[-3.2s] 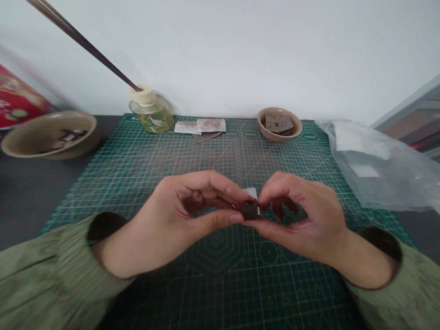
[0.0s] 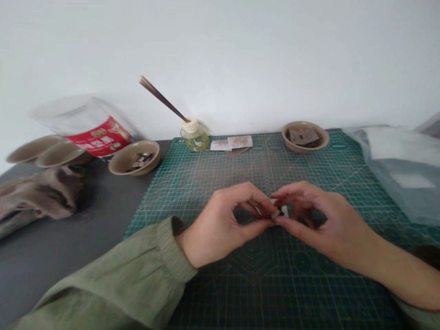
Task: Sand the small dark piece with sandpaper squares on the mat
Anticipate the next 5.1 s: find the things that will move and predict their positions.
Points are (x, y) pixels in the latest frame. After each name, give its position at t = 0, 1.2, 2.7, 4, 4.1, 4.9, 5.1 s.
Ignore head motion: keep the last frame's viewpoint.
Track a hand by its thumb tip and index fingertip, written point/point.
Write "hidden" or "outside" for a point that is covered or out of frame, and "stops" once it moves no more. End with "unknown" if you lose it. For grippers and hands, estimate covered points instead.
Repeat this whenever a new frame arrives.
small dark piece: (277, 213) (276, 212) (277, 209) (278, 208) (277, 206) (279, 206) (275, 204)
white sandpaper square with blue back: (282, 212) (282, 212) (270, 208) stops
left hand: (280, 225)/(275, 216) (276, 221)/(281, 207) (272, 221)/(275, 211) (270, 221)/(270, 214) (269, 219)/(270, 213) (269, 217)/(268, 211) (269, 217)/(268, 210)
right hand: (276, 221)/(274, 202) (279, 220)/(275, 193) (279, 213)/(277, 207) (279, 213)/(278, 207) (278, 210)/(278, 204) stops

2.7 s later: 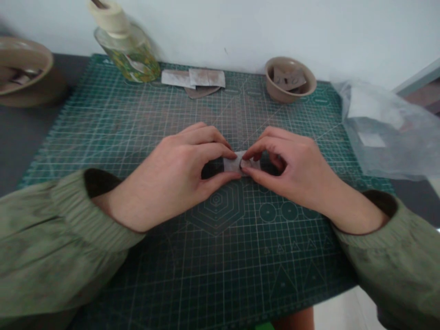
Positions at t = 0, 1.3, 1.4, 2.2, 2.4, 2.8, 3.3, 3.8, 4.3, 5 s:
left hand: (239, 176)/(243, 166) (236, 176)/(237, 169) (236, 175)/(237, 169) (235, 172)/(235, 167) (235, 172)/(235, 166) (235, 168)/(238, 159) (234, 168)/(231, 168) (234, 169)/(235, 170) (233, 170)/(236, 167) (235, 170)/(236, 164)

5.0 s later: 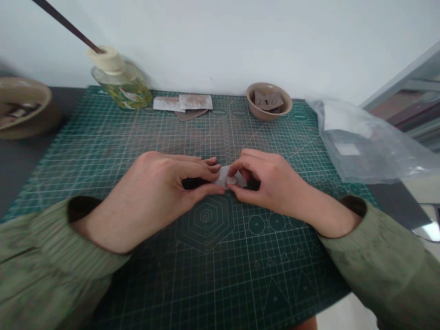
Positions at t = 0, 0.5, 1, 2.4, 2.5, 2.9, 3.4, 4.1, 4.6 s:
small dark piece: (231, 181) (232, 179) (233, 178) (236, 185) (235, 185) (235, 185) (235, 184) (234, 154) (228, 177)
left hand: (223, 186)/(225, 180) (225, 190)/(225, 181) (224, 190)/(224, 182) (229, 193)/(233, 178) (230, 192)/(232, 179) (229, 191)/(231, 180) (229, 192)/(234, 187) (225, 186)/(231, 160) (224, 188)/(227, 165)
right hand: (233, 183)/(231, 178) (234, 182)/(232, 177) (234, 181)/(233, 176) (239, 209)/(237, 176) (238, 208)/(237, 175) (239, 226)/(236, 177) (231, 217)/(234, 174) (236, 180)/(245, 160) (233, 180)/(232, 172)

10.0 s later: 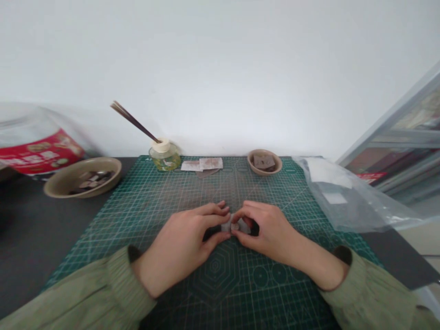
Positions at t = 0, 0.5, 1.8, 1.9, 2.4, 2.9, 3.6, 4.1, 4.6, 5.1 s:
small dark piece: (234, 226) (237, 227) (240, 219) (240, 223) (239, 228) (240, 210) hidden hidden hidden hidden
white sandpaper square with blue back: (232, 225) (233, 223) (234, 226) (234, 226) (234, 226) (234, 226) (239, 200) (232, 213) (236, 202) (236, 228)
left hand: (227, 232)/(235, 222) (230, 232)/(234, 220) (238, 231)/(238, 217) (237, 232)/(238, 221) (235, 233)/(238, 224) (237, 238)/(237, 211) (231, 214)/(231, 196) (236, 229)/(235, 191) (241, 224)/(235, 215) (230, 219)/(233, 218)
right hand: (237, 230)/(234, 224) (238, 229)/(237, 224) (242, 231)/(243, 215) (242, 235)/(243, 218) (241, 241)/(242, 221) (242, 222)/(247, 208) (247, 211)/(243, 205) (242, 220)/(242, 208) (250, 206)/(254, 196) (245, 217)/(248, 212)

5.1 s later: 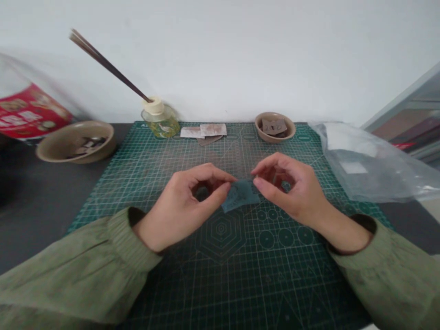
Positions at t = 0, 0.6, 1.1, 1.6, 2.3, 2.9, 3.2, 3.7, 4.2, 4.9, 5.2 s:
white sandpaper square with blue back: (240, 194) (247, 174) (243, 171) (244, 172) (240, 197) (235, 173) (235, 174) (238, 173) (233, 170) (234, 171) (238, 173)
left hand: (234, 186)/(237, 185) (236, 185)/(225, 193) (231, 182)/(223, 191) (229, 180)/(225, 189) (239, 187)/(237, 190) (242, 187)/(242, 181) (246, 192)/(242, 196) (242, 193)/(240, 192) (239, 183)/(234, 192) (241, 186)/(235, 193) (242, 186)/(240, 195)
right hand: (251, 184)/(254, 179) (262, 173)/(265, 179) (261, 179)/(266, 187) (262, 183)/(270, 192) (258, 198)/(264, 199) (251, 190)/(254, 190) (254, 188)/(260, 187) (256, 186)/(261, 185) (269, 181)/(265, 178) (268, 178)/(269, 191) (256, 184)/(262, 197)

